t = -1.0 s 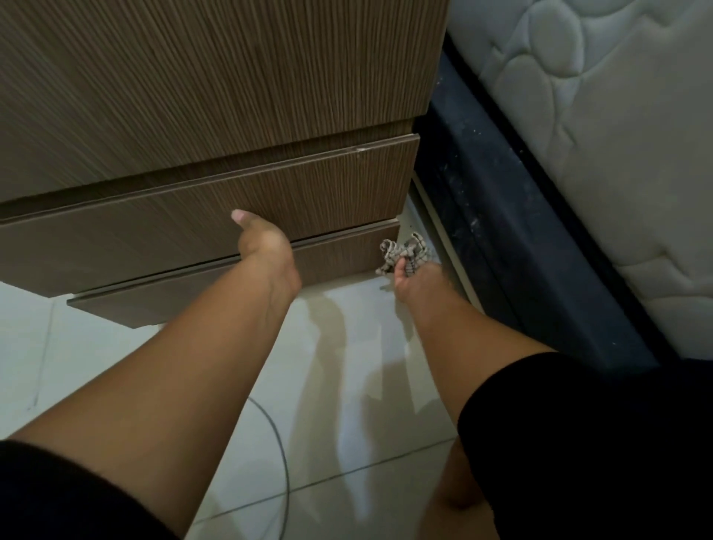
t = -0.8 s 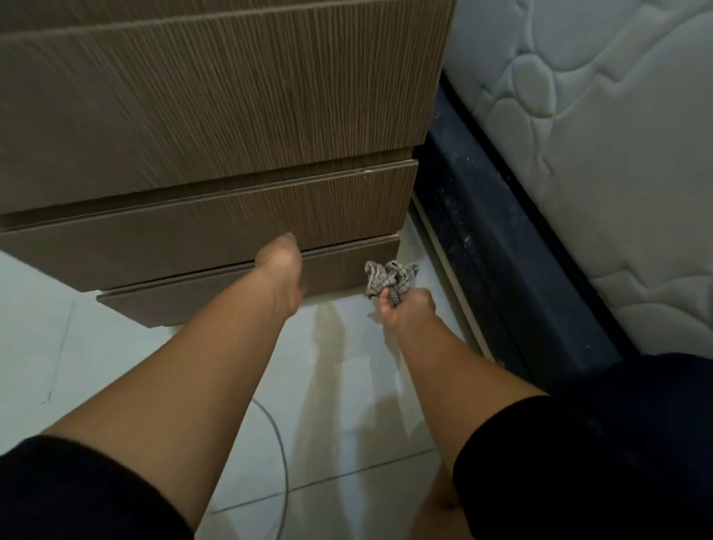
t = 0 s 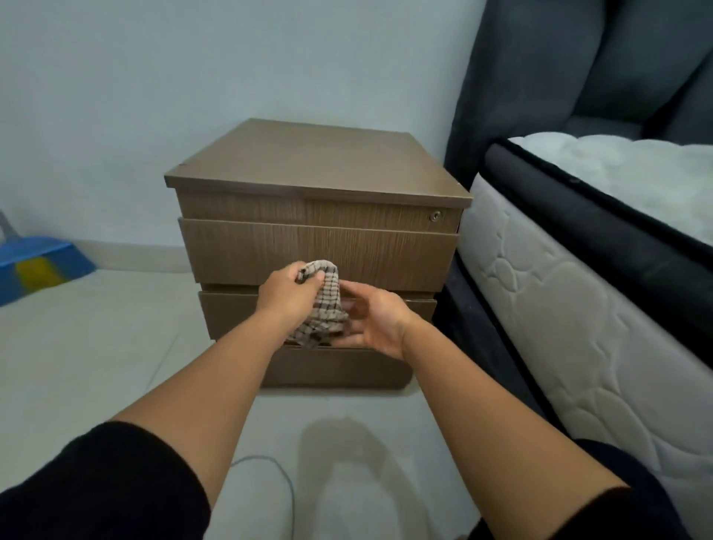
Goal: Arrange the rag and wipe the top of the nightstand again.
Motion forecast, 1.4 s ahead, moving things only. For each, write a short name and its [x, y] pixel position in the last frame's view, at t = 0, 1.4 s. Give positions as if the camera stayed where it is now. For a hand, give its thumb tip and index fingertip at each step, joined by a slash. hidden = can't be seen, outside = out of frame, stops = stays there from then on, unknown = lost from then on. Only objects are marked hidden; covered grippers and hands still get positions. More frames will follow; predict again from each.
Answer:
checkered rag: [321, 303] [245, 132]
left hand: [322, 268]/[320, 268] [201, 127]/[220, 122]
right hand: [341, 287]/[326, 288] [283, 138]/[279, 128]

